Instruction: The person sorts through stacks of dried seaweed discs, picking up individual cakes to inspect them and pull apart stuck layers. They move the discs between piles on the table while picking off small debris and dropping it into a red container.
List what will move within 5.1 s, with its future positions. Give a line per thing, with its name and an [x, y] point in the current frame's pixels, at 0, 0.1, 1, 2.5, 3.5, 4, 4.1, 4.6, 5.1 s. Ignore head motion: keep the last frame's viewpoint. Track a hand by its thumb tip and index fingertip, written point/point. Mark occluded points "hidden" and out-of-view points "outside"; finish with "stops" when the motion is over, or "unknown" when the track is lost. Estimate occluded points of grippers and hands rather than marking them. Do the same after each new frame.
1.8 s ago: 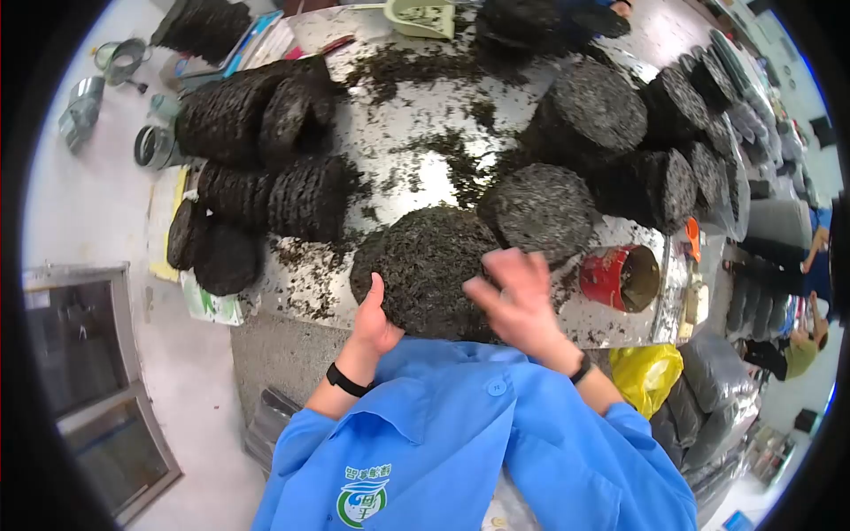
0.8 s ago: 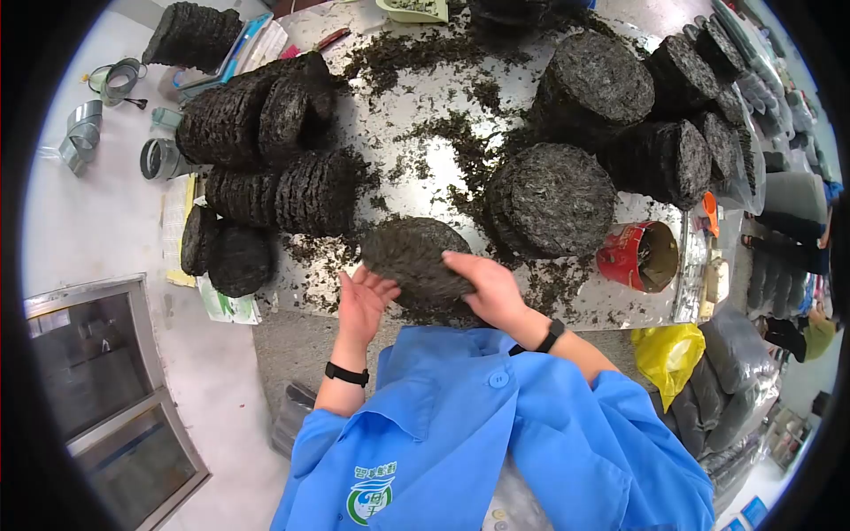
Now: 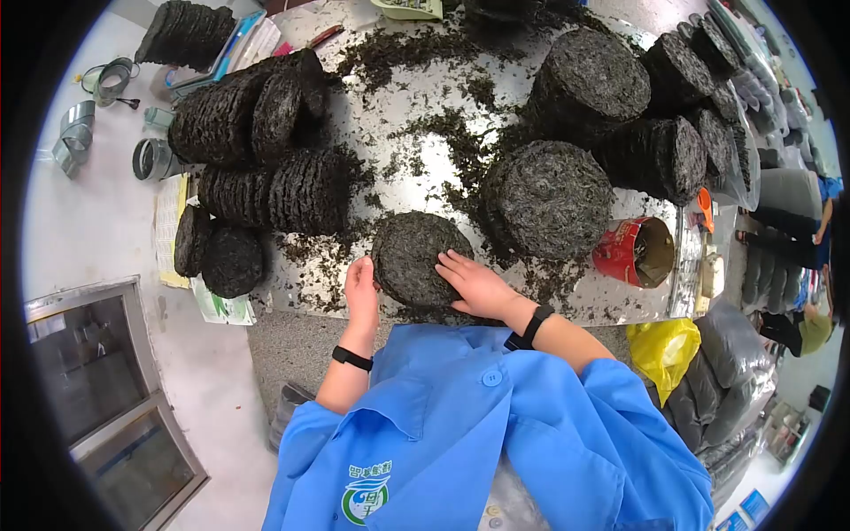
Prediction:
dried seaweed disc: [421, 256] [420, 257] [458, 219] [569, 186] [569, 186] hidden hidden hidden hidden
dried seaweed disc: hidden hidden [426, 266] [432, 253] [443, 246] [589, 179] [587, 181] [560, 189] [560, 189]
dried seaweed disc: hidden hidden hidden hidden hidden [426, 266] [426, 266] [439, 268] [417, 248]
left hand: [372, 261]/[368, 259] [369, 262]/[365, 261] [396, 257]/[387, 247] [413, 270]/[411, 251] [384, 265]/[407, 251] [408, 282]/[370, 260] [410, 282]/[377, 264] [416, 277]/[382, 263] [383, 270]/[401, 256]
right hand: [457, 304]/[440, 268] [453, 302]/[438, 270] [494, 269]/[498, 240] [452, 311]/[453, 253] [552, 286]/[536, 264] [642, 228]/[646, 212] [640, 228]/[640, 213] [483, 329]/[470, 299] [439, 295]/[432, 260]

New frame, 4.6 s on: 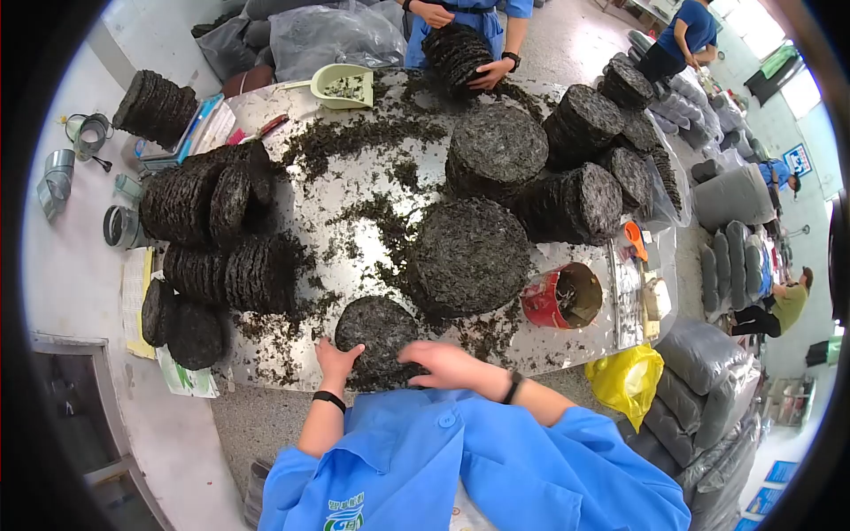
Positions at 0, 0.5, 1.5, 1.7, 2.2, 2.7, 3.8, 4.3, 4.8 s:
dried seaweed disc: [377, 339] [356, 323] [466, 264] [492, 236] [466, 254] hidden hidden hidden hidden
stack of dried seaweed discs: [467, 260] [467, 260] [467, 260] [467, 260] [456, 267] [427, 276] [450, 284] [478, 280] [527, 246]
left hand: [359, 349]/[327, 337] [326, 342]/[343, 330] [411, 268]/[428, 259] [365, 245]/[373, 237] [479, 289]/[464, 239] [356, 254]/[363, 246] [376, 258]/[381, 261] [412, 273]/[415, 253] [541, 276]/[552, 243]
right hand: [414, 385]/[399, 360] [377, 362]/[367, 331] [533, 283]/[511, 268] [539, 290]/[535, 263] [509, 279]/[505, 285] [498, 270]/[476, 270] [527, 292]/[516, 289] [542, 303]/[524, 293] [510, 292]/[494, 286]

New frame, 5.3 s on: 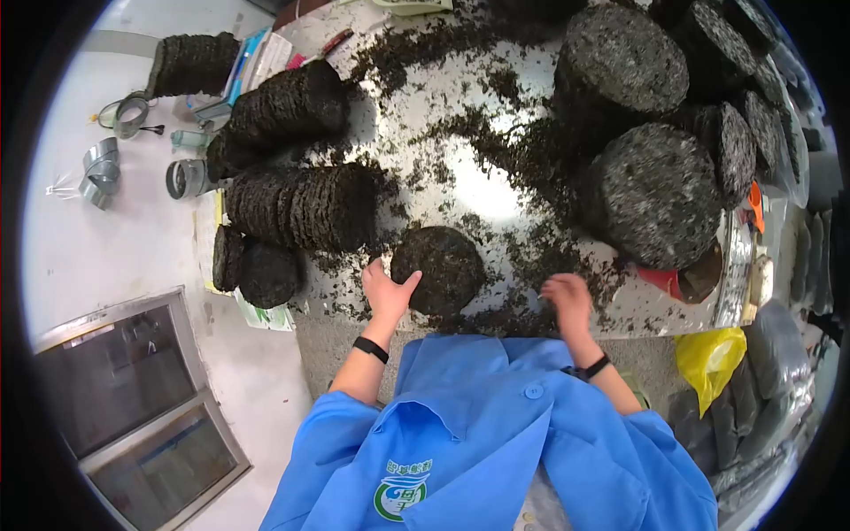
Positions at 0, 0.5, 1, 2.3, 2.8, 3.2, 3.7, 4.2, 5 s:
dried seaweed disc: [438, 269] [442, 263] [524, 233] hidden hidden hidden hidden hidden hidden
dried seaweed disc: hidden hidden [455, 268] [527, 237] [531, 229] hidden hidden hidden hidden
dried seaweed disc: hidden hidden hidden [446, 268] [453, 266] [532, 229] hidden hidden hidden
dried seaweed disc: hidden hidden hidden hidden hidden [447, 264] [508, 244] [526, 226] [521, 201]
left hand: [413, 273]/[381, 259] [411, 269]/[398, 253] [429, 273]/[408, 252] [427, 264]/[400, 243] [423, 259]/[409, 239] [422, 258]/[407, 245] [412, 245]/[432, 249] [499, 220]/[483, 202] [243, 221]/[224, 222]
right hand: [551, 287]/[551, 276] [479, 298]/[475, 264] [461, 324]/[460, 284] [529, 268]/[544, 256] [460, 311]/[464, 267] [555, 267]/[577, 257] [527, 272]/[539, 263] [552, 243]/[560, 233] [385, 244]/[405, 217]

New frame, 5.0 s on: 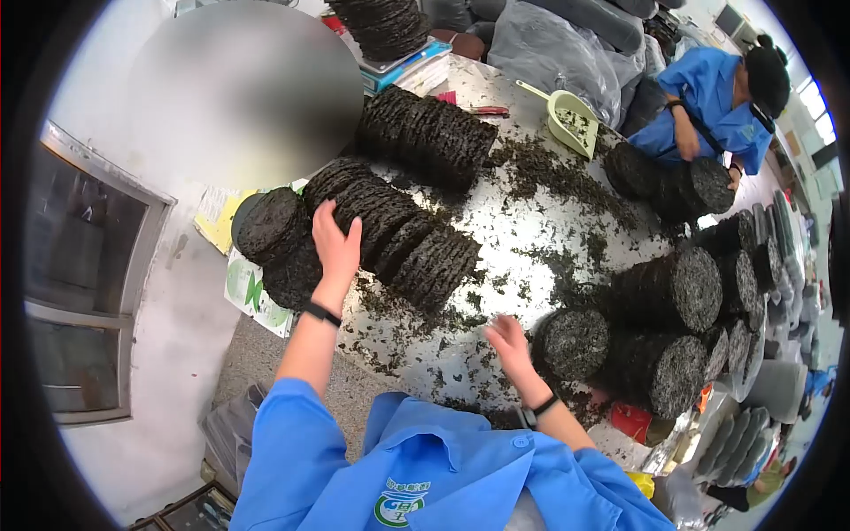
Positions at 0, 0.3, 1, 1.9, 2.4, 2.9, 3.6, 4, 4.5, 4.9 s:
stack of dried seaweed discs: [396, 236] [405, 242] [489, 358] [499, 370] stops
dried seaweed disc: hidden hidden [494, 355] [522, 370] [614, 357] [612, 359] hidden hidden hidden hidden
dried seaweed disc: hidden hidden hidden hidden [501, 366] [503, 377] [588, 352] [588, 352] hidden hidden
dried seaweed disc: hidden hidden hidden hidden hidden hidden [522, 374] [534, 379] [597, 358] [597, 358]
dried seaweed disc: hidden hidden hidden hidden hidden hidden hidden hidden [512, 374] [544, 387]
left hand: [356, 220]/[331, 202] [368, 212]/[333, 197] [490, 407]/[514, 387] [477, 374]/[481, 345] [483, 378]/[472, 353] [489, 381]/[486, 358] [488, 375]/[473, 352] [494, 355]/[487, 346] [486, 385]/[459, 347] [499, 379]/[492, 346]
right hand: [486, 332]/[499, 315] [432, 282]/[467, 272] [533, 378]/[534, 372] [504, 431]/[538, 374] [633, 385]/[638, 375] [571, 410]/[596, 387] [583, 390]/[601, 388] [525, 430]/[538, 392] [592, 395]/[601, 389] [565, 420]/[567, 404]

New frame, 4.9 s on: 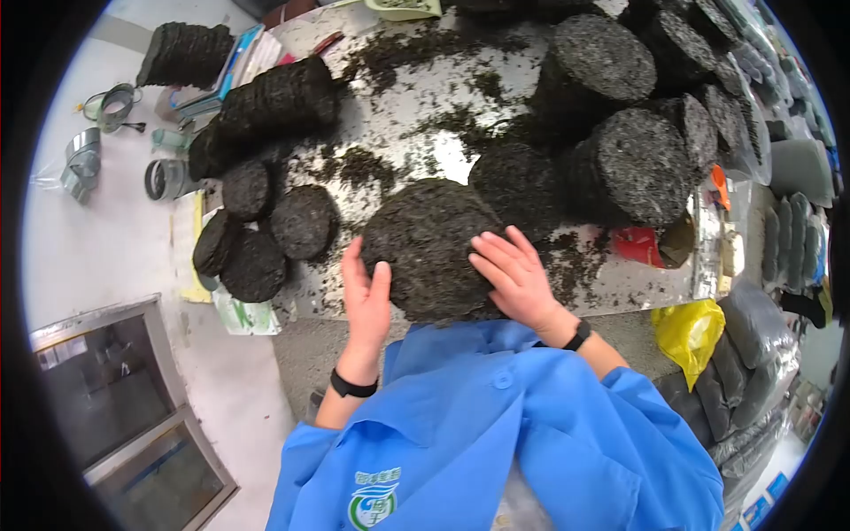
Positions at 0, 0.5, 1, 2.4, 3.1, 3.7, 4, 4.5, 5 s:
dried seaweed disc: [433, 250] [528, 175] [510, 181] hidden hidden hidden hidden hidden hidden
dried seaweed disc: hidden [423, 245] [422, 254] [520, 213] [518, 207] [517, 235] [542, 251] [548, 281] [554, 304]
left hand: [381, 264]/[359, 236] [406, 269]/[363, 249] [378, 260]/[364, 259] [420, 151]/[415, 146] [490, 159]/[489, 154] [699, 275]/[700, 271] [695, 295]/[694, 293] [579, 267]/[587, 246] [683, 255]/[679, 256]
right hand: [500, 277]/[473, 258] [564, 204]/[559, 208] [478, 264]/[481, 233] [545, 249]/[543, 230] [557, 236]/[550, 226] [550, 287]/[547, 267] [590, 310]/[590, 288] [587, 298]/[578, 269] [595, 317]/[590, 290]

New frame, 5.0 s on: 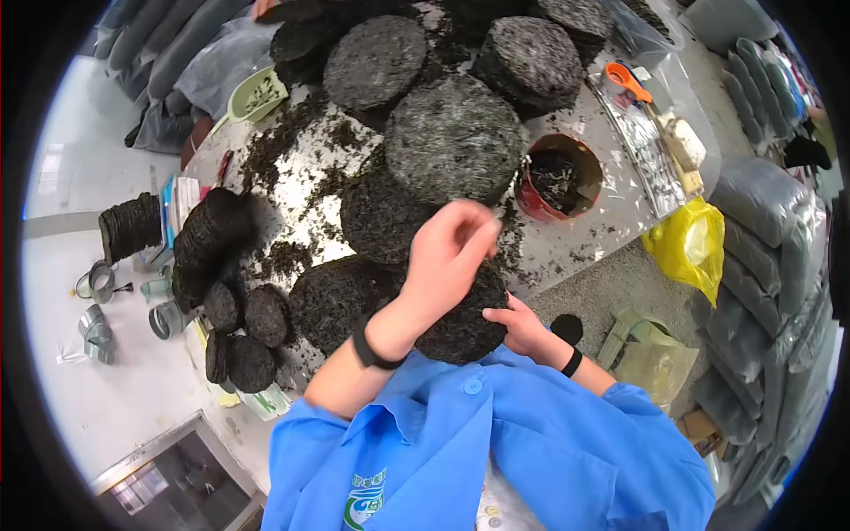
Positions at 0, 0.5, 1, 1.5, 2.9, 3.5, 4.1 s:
dried seaweed disc: [454, 312] [430, 301] [365, 213] [365, 213] hidden hidden hidden
dried seaweed disc: [337, 303] [337, 303] [332, 309] [323, 313] [344, 231] hidden hidden
dried seaweed disc: hidden hidden hidden hidden [351, 295] [347, 249] [362, 220]
left hand: [494, 226]/[493, 228] [281, 257]/[280, 251] [314, 319]/[290, 313] [297, 330]/[301, 324] [329, 317]/[292, 306] [307, 313]/[298, 304] [309, 324]/[292, 320]
right hand: [484, 314]/[475, 287] [456, 317]/[448, 295] [361, 359]/[330, 331] [343, 353]/[316, 327] [371, 329]/[351, 288] [347, 296]/[355, 265] [363, 345]/[325, 316]

